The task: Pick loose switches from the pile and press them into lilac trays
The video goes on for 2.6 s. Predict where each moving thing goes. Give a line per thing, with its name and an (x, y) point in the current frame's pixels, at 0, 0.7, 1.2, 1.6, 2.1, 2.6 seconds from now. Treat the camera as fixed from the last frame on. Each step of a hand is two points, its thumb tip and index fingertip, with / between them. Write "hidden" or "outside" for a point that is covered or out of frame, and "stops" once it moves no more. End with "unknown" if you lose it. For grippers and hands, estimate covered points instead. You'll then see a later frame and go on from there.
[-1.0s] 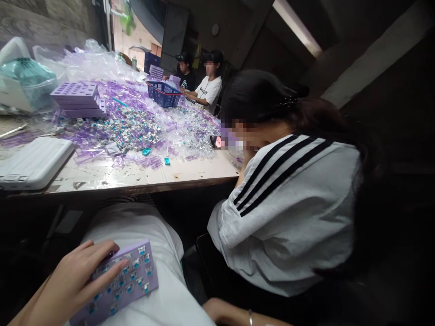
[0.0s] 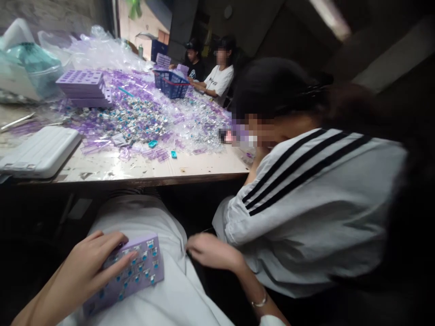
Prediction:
lilac switch tray: (126, 273) (136, 266) (139, 269) (138, 269) (140, 269) (138, 265)
left hand: (133, 253)/(129, 247) (135, 269)/(133, 258) (135, 275)/(132, 261) (135, 273)/(131, 263) (134, 274)/(135, 261) (131, 272)/(129, 269)
right hand: (180, 246)/(177, 241) (142, 278)/(145, 244) (145, 285)/(147, 254) (145, 284)/(147, 248) (144, 287)/(148, 250) (139, 280)/(145, 249)

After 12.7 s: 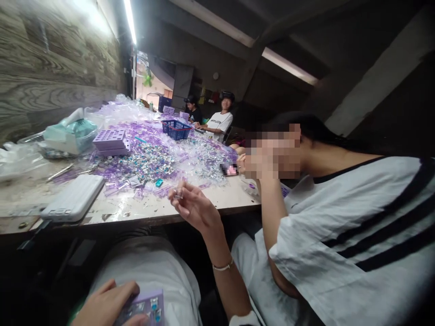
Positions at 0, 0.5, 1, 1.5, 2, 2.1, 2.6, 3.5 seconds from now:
lilac switch tray: hidden (137, 299) (138, 301) (135, 308) (134, 287) (137, 288) (143, 295) (146, 295)
clear plastic casing: (177, 195) (182, 183) (176, 178) (170, 177) (157, 260) (161, 257) hidden hidden
right hand: (180, 188)/(178, 192) (181, 179)/(179, 185) (171, 179)/(174, 178) (169, 176)/(170, 179) (155, 266)/(153, 257) (157, 269)/(156, 251) (189, 175)/(185, 171) (164, 189)/(163, 192)

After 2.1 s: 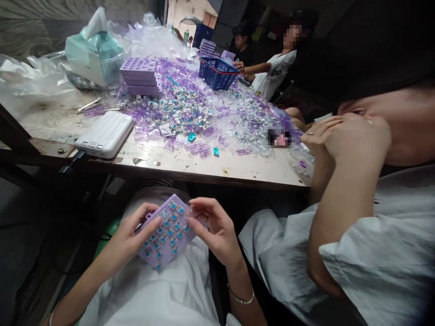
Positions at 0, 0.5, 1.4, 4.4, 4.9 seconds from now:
right hand: (188, 222)/(189, 206) (233, 131)/(228, 125) (198, 144)/(195, 146) (205, 204)/(210, 195) (205, 207)/(208, 193)

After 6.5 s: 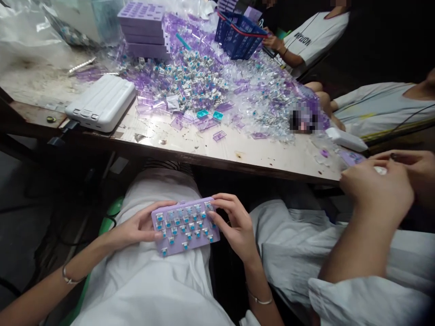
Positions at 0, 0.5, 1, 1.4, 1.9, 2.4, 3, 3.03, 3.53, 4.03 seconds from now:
lilac switch tray: (186, 225) (189, 228) (191, 230) (191, 231) (189, 233) (187, 237) stops
clear plastic casing: (208, 208) (174, 220) (177, 222) (176, 220) (179, 225) hidden hidden hidden hidden hidden
left hand: (164, 233)/(175, 202) (177, 232)/(181, 207) (176, 235)/(184, 210) (176, 237)/(185, 219) (179, 238)/(179, 233) (177, 239)/(177, 235) (177, 244)/(176, 235) (176, 244)/(176, 235) (176, 244)/(177, 235) (171, 245)/(178, 222)
right hand: (211, 212)/(210, 204) (191, 225)/(185, 220) (182, 234)/(177, 229) (179, 231)/(175, 227) (183, 240)/(180, 233) (178, 241)/(183, 217) (178, 243)/(186, 223) (178, 244)/(186, 223) (180, 238)/(190, 223) (179, 235)/(188, 225)

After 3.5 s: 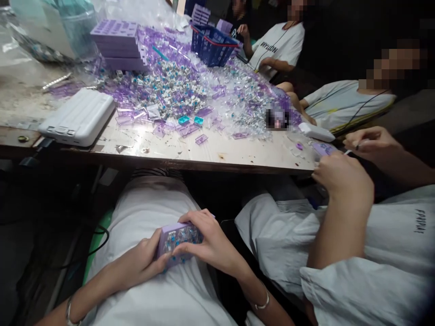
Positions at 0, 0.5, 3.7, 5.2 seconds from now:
lilac switch tray: (181, 242) (177, 243) (176, 237) (172, 239)
left hand: (168, 252)/(169, 243) (162, 255)/(167, 230) (165, 223)/(162, 218) (155, 216)/(160, 223)
right hand: (170, 245)/(179, 229) (169, 243)/(177, 231) (243, 131)/(239, 128) (167, 236)/(163, 228)

